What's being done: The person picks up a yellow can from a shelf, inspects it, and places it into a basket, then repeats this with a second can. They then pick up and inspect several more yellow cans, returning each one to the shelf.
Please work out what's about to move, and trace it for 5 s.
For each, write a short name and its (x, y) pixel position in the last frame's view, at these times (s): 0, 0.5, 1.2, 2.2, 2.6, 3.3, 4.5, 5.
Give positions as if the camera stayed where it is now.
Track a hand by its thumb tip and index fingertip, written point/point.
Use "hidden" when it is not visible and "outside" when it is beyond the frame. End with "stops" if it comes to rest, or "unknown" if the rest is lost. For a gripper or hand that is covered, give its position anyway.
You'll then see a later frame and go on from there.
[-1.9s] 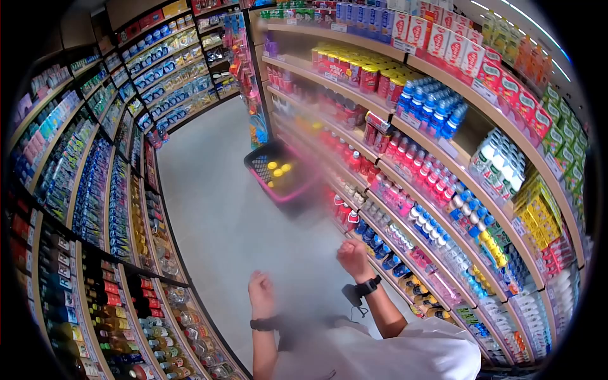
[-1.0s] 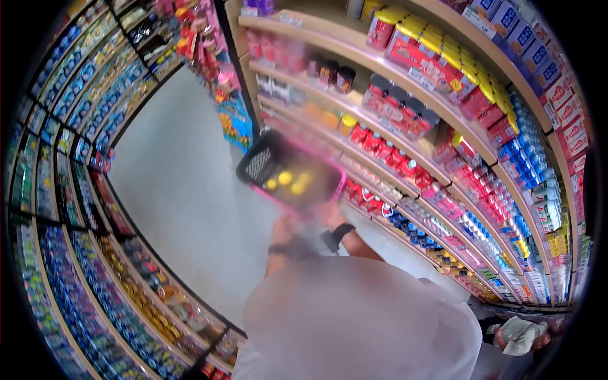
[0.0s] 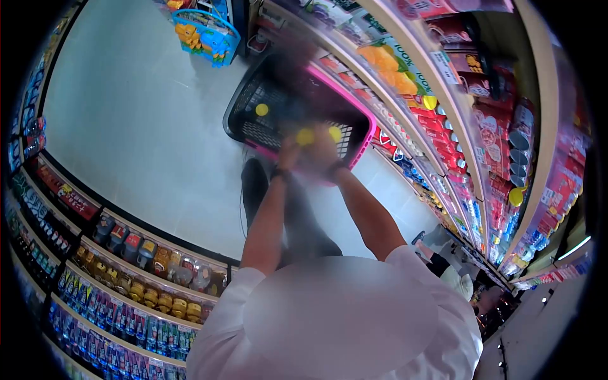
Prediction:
yellow can: (305, 137) (303, 135) (324, 156) (451, 377) (449, 367) outside outside outside
left hand: (303, 142)/(298, 136) (296, 145)/(296, 140) (311, 170)/(315, 144) outside/(456, 362) outside/(472, 359) outside outside outside
right hand: (310, 144)/(315, 123) (303, 144)/(304, 131) (319, 175)/(329, 150) outside/(481, 366) (465, 362)/(476, 351) (473, 377)/outside outside outside

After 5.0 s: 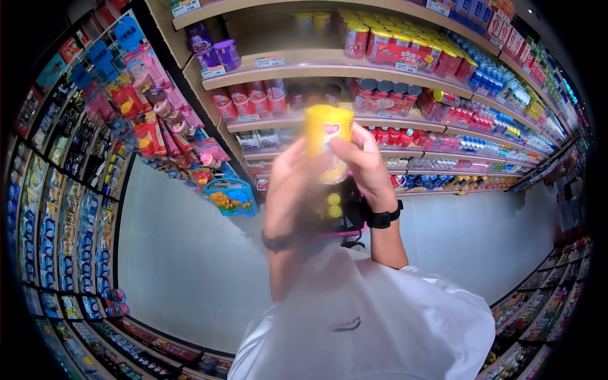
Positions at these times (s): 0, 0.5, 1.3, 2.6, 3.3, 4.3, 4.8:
yellow can: (328, 143) (339, 130) (323, 26) hidden hidden (316, 18) (316, 18)
left hand: (329, 156)/(329, 132) (340, 141)/(333, 121) (317, 28)/(316, 34) (294, 39)/(293, 33) (292, 46)/(295, 38) (311, 29)/(309, 28) (316, 139)/(315, 134)
right hand: (334, 140)/(324, 119) (340, 127)/(331, 109) (333, 25)/(324, 29) (305, 17)/(315, 11) (303, 22)/(305, 18) (319, 20)/(313, 23) (316, 128)/(311, 133)

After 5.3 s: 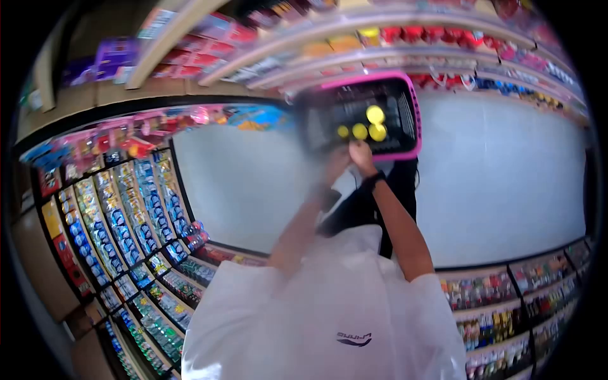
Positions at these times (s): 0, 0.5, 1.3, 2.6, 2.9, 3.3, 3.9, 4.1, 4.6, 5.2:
yellow can: (377, 132) (377, 132) (378, 130) (336, 139) (314, 160) (310, 164) (169, 49) (113, 12) hidden hidden
left hand: (353, 151)/(358, 147) (366, 163)/(363, 162) (386, 131)/(373, 128) (302, 131)/(316, 104) (282, 157)/(294, 120) (251, 133)/(272, 138) (177, 100)/(187, 29) (143, 40)/outside outside unknown
right hand: (351, 141)/(353, 144) (383, 143)/(393, 134) (390, 145)/(402, 127) (352, 158)/(343, 130) (306, 208)/(315, 137) (298, 216)/(301, 141) (146, 164)/(136, 3) unknown

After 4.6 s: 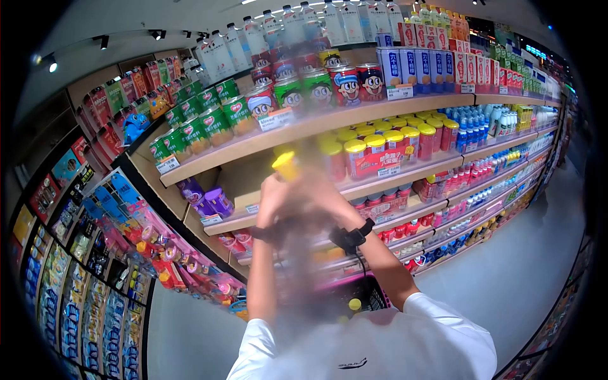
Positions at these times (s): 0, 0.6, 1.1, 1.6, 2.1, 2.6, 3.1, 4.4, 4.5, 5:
yellow can: (288, 168) (306, 155) (306, 156) (305, 154) (304, 151) (305, 149) (302, 150) hidden hidden hidden
left hand: (302, 179)/(294, 176) (313, 160)/(310, 162) (311, 173)/(309, 171) (312, 173)/(314, 171) (311, 174)/(314, 175) (298, 167)/(287, 168) (292, 163)/(282, 161) (286, 161)/(279, 150) (288, 163)/(279, 155) (287, 161)/(280, 150)
right hand: (301, 181)/(304, 167) (298, 155)/(302, 154) (299, 159)/(299, 167) (297, 158)/(296, 166) (300, 162)/(298, 167) (298, 157)/(310, 144) (293, 150)/(303, 135) (291, 152)/(298, 131) (290, 155)/(298, 135) (291, 159)/(301, 136)

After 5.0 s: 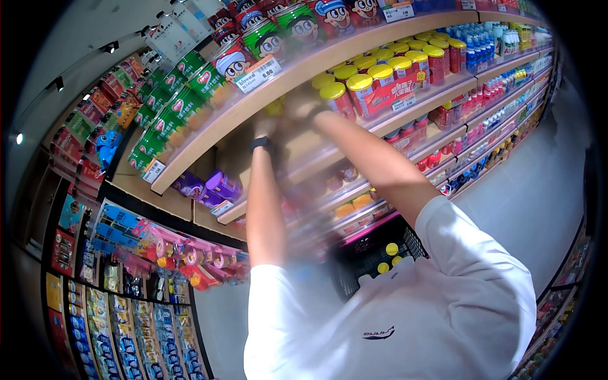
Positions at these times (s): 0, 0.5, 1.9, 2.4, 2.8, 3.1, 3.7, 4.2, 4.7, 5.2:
yellow can: (391, 250) (391, 250) (391, 250) (391, 250) (395, 246) (399, 243) (391, 229) (333, 226) (308, 220) (297, 215)
left hand: (284, 118)/(272, 108) (278, 113)/(267, 102) (372, 234)/(369, 231) (398, 256)/(381, 246) (397, 252)/(386, 245) (403, 245)/(389, 247) (386, 233)/(372, 222) (341, 230)/(312, 205) (300, 214)/(290, 206) (295, 207)/(284, 194)
right hand: (288, 115)/(293, 85) (289, 123)/(294, 85) (406, 219)/(407, 216) (400, 257)/(399, 258) (409, 267)/(408, 270) (413, 260)/(413, 262) (407, 240)/(398, 221) (364, 247)/(358, 208) (358, 239)/(330, 219) (328, 229)/(316, 202)

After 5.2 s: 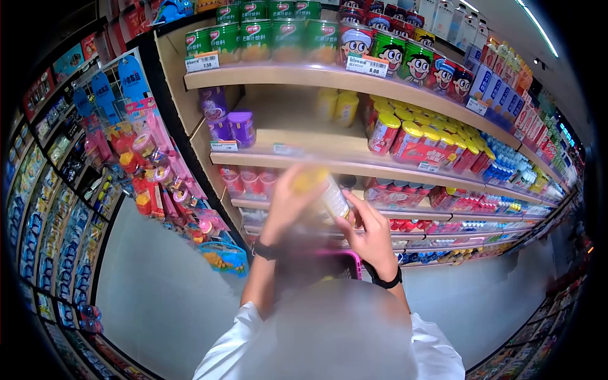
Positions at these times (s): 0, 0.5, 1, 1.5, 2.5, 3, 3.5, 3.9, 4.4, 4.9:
yellow can: (322, 194) (342, 142) (335, 106) (327, 111) (335, 115) (335, 115) (334, 109) (337, 108) (327, 117) (329, 117)
left hand: (323, 186)/(317, 169) (351, 133)/(336, 135) (347, 106)/(338, 111) (332, 118)/(329, 114) (321, 121)/(305, 112) (327, 219)/(322, 216) (337, 112)/(314, 114) (349, 110)/(321, 105) (329, 112)/(321, 106) (339, 116)/(327, 101)
right hand: (340, 222)/(348, 192) (338, 148)/(350, 144) (330, 116)/(324, 113) (325, 125)/(334, 107) (356, 130)/(365, 120) (346, 234)/(348, 238) (349, 123)/(343, 120) (336, 117)/(335, 113) (331, 121)/(330, 118) (332, 122)/(329, 123)

